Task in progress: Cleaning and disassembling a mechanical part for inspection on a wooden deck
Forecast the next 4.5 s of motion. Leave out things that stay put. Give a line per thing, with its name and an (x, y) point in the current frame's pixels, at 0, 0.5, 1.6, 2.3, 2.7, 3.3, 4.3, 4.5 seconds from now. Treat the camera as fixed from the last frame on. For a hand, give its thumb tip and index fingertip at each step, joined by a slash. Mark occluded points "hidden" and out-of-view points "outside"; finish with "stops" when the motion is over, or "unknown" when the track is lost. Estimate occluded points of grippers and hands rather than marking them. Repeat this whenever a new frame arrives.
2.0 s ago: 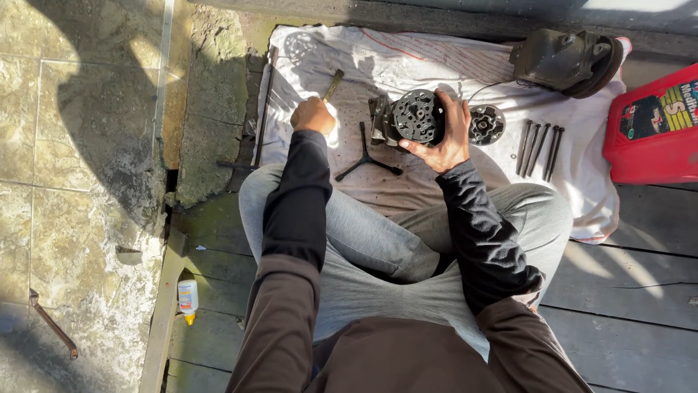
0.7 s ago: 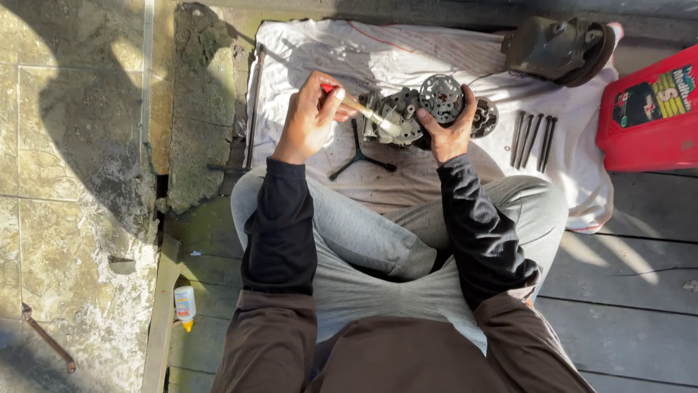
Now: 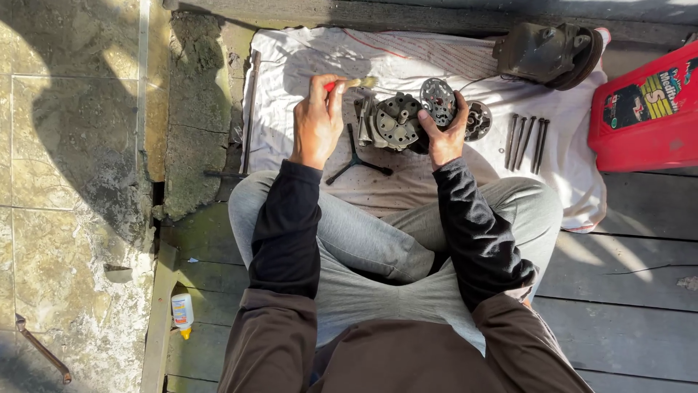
small red-tipped paintbrush: (349, 84) (348, 102) (373, 89) (393, 108) (387, 121) (355, 106) (360, 101) (359, 86)
round perforated valve plate: (437, 103) (442, 103) (450, 101) stops
left hand: (339, 86)/(334, 80) (329, 85)/(325, 87) (359, 87)/(359, 84) (381, 103)/(381, 100) (383, 116)/(377, 111) (341, 95)/(337, 94) (347, 89)/(348, 90) (341, 82)/(343, 81)
right hand: (420, 112)/(458, 91) (428, 110)/(456, 93) (455, 107)/(454, 99) stops

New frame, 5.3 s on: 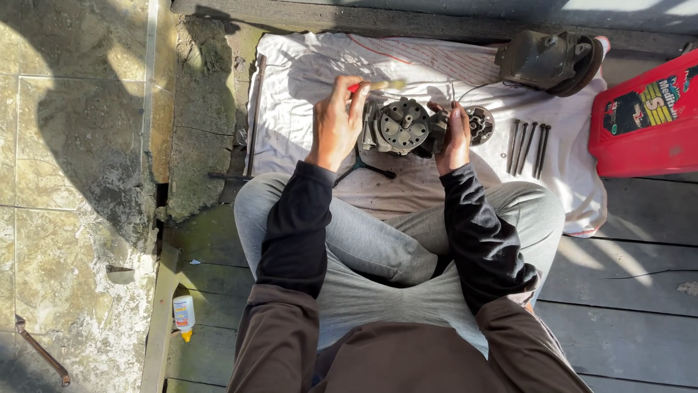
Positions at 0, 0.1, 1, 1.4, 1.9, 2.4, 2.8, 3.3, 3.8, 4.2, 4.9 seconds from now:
small red-tipped paintbrush: (375, 86) (383, 101) (367, 109) (368, 117) (362, 102) (374, 123) (377, 117) (373, 128) (366, 123) (335, 96) (302, 102)
left hand: (363, 88)/(361, 85) (371, 95)/(370, 92) (343, 100)/(350, 79) (355, 104)/(357, 85) (344, 93)/(341, 85) (364, 112)/(361, 103) (361, 111)/(366, 104) (361, 120)/(357, 104) (358, 108)/(347, 91) (327, 90)/(313, 80) (291, 105)/(281, 102)

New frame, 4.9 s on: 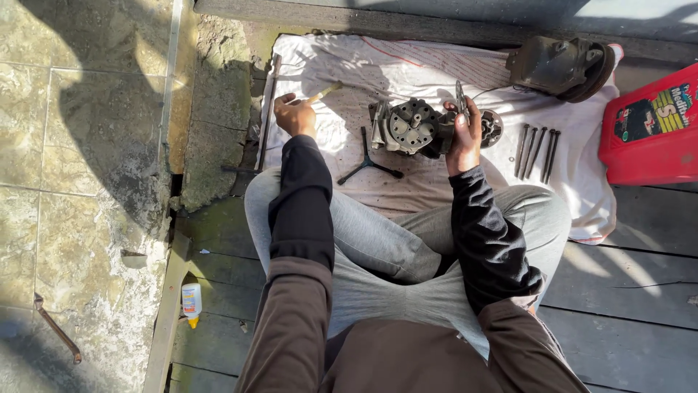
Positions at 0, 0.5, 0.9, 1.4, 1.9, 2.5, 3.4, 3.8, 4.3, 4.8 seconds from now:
small red-tipped paintbrush: (316, 98) (306, 107) (303, 101) (307, 110) stops
round perforated valve plate: (461, 105) (450, 110) (447, 110) (425, 119) (418, 120) stops
left hand: (305, 101)/(295, 98) (300, 118)/(296, 120) (290, 110)/(280, 113) (372, 94)/(368, 98) (397, 113)/(398, 112) (398, 114)/(398, 113) (400, 125)/(398, 114) (399, 128)/(396, 119) (399, 128)/(397, 119) (396, 122)/(396, 119)
right hand: (462, 115)/(468, 97) (440, 123)/(465, 96) (431, 129)/(466, 93) (400, 149)/(444, 93) (395, 151)/(437, 95) (404, 157)/(434, 105) (412, 155)/(436, 99) (416, 157)/(434, 103) stops

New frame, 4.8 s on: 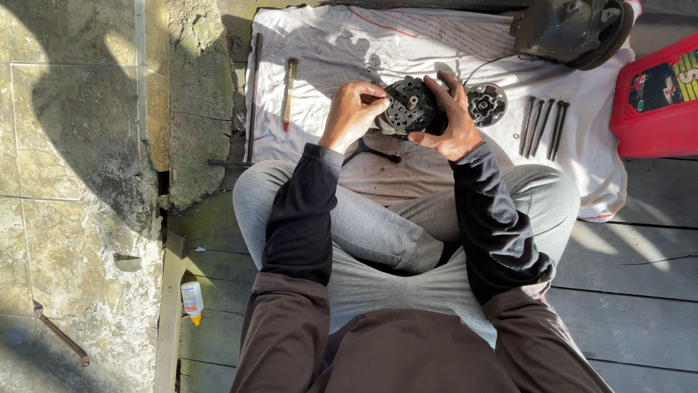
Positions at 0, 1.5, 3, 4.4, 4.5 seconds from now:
round metal compressor end cover: (485, 104) (485, 104) (486, 75) (476, 96) (476, 95)
left hand: (385, 103)/(385, 99) (383, 101)/(364, 83) (377, 82)/(372, 65) (388, 84)/(383, 61) (388, 84)/(384, 62)
right hand: (407, 141)/(424, 81) (464, 142)/(477, 62) (516, 91)/(494, 60) (514, 104)/(470, 68) (514, 104)/(467, 68)

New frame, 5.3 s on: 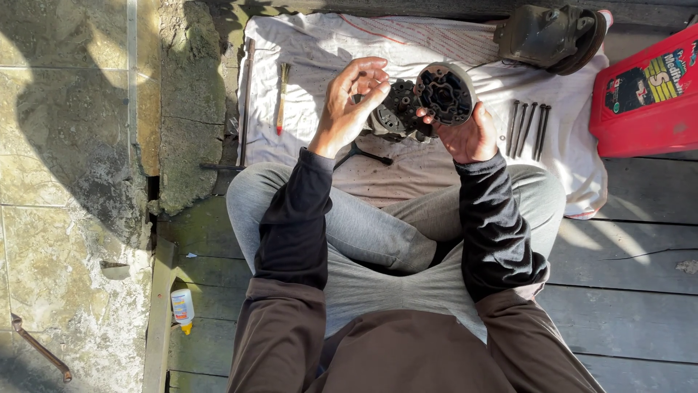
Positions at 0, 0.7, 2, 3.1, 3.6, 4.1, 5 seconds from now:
round metal compressor end cover: (445, 94) (418, 90) (416, 87) (410, 94) (411, 94) (410, 99) (407, 106)
left hand: (387, 88)/(386, 66) (392, 109)/(393, 72) (388, 88)/(392, 80) (387, 108)/(380, 68) (387, 111)/(386, 74) (388, 115)/(387, 80) (393, 127)/(385, 89)
right hand: (480, 103)/(440, 74) (414, 127)/(450, 66) (438, 103)/(438, 79) (420, 116)/(430, 76) (412, 132)/(438, 73) (411, 136)/(439, 78) (401, 140)/(430, 81)

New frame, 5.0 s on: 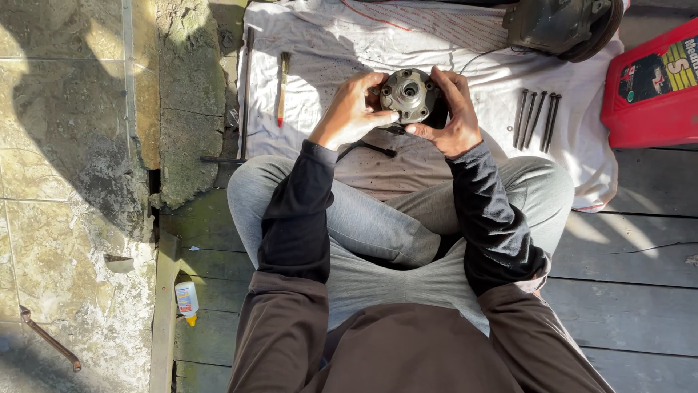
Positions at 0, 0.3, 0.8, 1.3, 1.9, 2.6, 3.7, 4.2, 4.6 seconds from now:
metal compressor cylinder block: (407, 114) (407, 114) (407, 108) (405, 109) (404, 101) (405, 101) (403, 102) (407, 101) (411, 96)
round metal compressor end cover: (409, 95) (409, 94) (408, 91) (406, 95) (424, 91) (421, 91) (417, 95) (429, 85) (441, 83)
left hand: (394, 118)/(386, 78) (393, 120)/(383, 76) (392, 115)/(387, 74) (393, 123)/(383, 79) (385, 140)/(364, 64) (392, 130)/(375, 63) (401, 101)/(373, 65) (388, 78)/(376, 58) (410, 130)/(372, 60)
right hand: (403, 131)/(433, 68) (405, 130)/(430, 72) (405, 127)/(430, 70) (402, 133)/(426, 71) (409, 123)/(443, 67) (416, 123)/(436, 64) (409, 132)/(433, 68) (419, 120)/(443, 61) (432, 115)/(449, 58)

